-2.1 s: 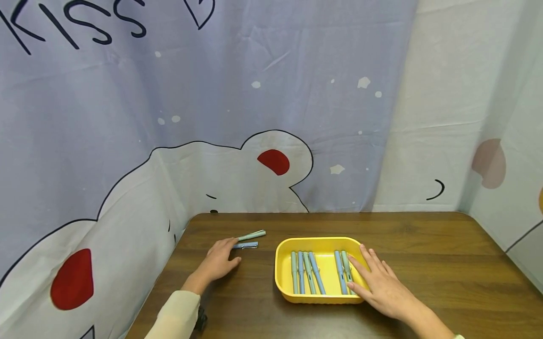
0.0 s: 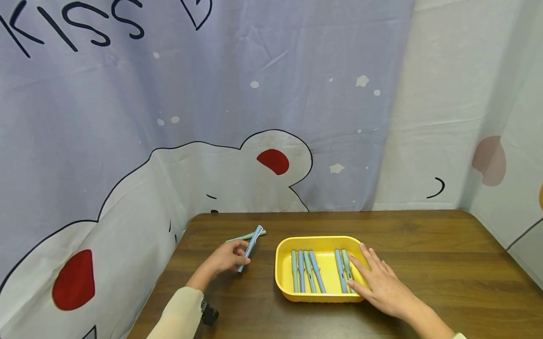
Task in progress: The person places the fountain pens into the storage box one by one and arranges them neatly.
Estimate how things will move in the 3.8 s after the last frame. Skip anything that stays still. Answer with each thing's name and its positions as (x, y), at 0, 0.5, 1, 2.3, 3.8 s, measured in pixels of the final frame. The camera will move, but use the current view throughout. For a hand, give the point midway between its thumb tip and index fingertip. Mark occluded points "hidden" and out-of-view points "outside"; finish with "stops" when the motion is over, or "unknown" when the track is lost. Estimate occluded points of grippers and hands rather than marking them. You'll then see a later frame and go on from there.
blue fountain pen: (249, 249) (254, 249) (264, 250) (306, 253) (328, 264)
left hand: (248, 252) (255, 248) (266, 250) (306, 254) (328, 264)

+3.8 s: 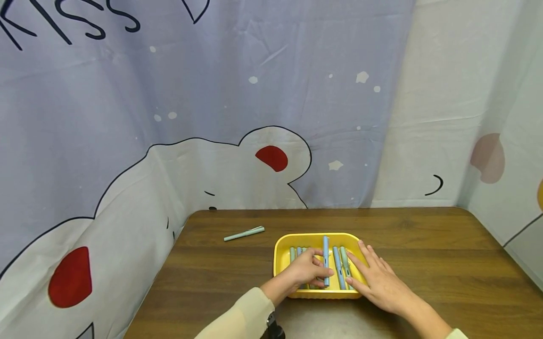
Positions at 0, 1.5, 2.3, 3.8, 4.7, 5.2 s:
left hand: (326, 261) (333, 270) (321, 257) (263, 235) (249, 231) (248, 234)

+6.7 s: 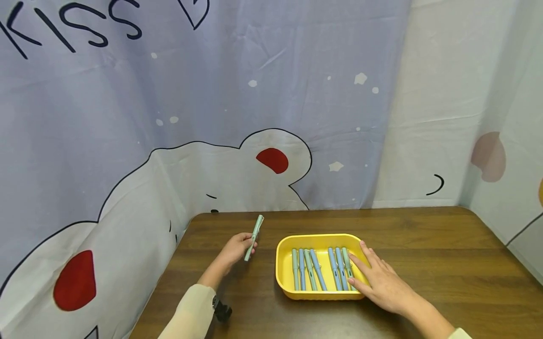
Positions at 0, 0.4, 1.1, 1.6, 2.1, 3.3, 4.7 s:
green fountain pen: (254, 238) (266, 245) (286, 250) (300, 256) (313, 260) (324, 267) (328, 269)
left hand: (252, 238) (265, 242) (285, 248) (300, 250) (312, 253) (321, 261) (324, 271)

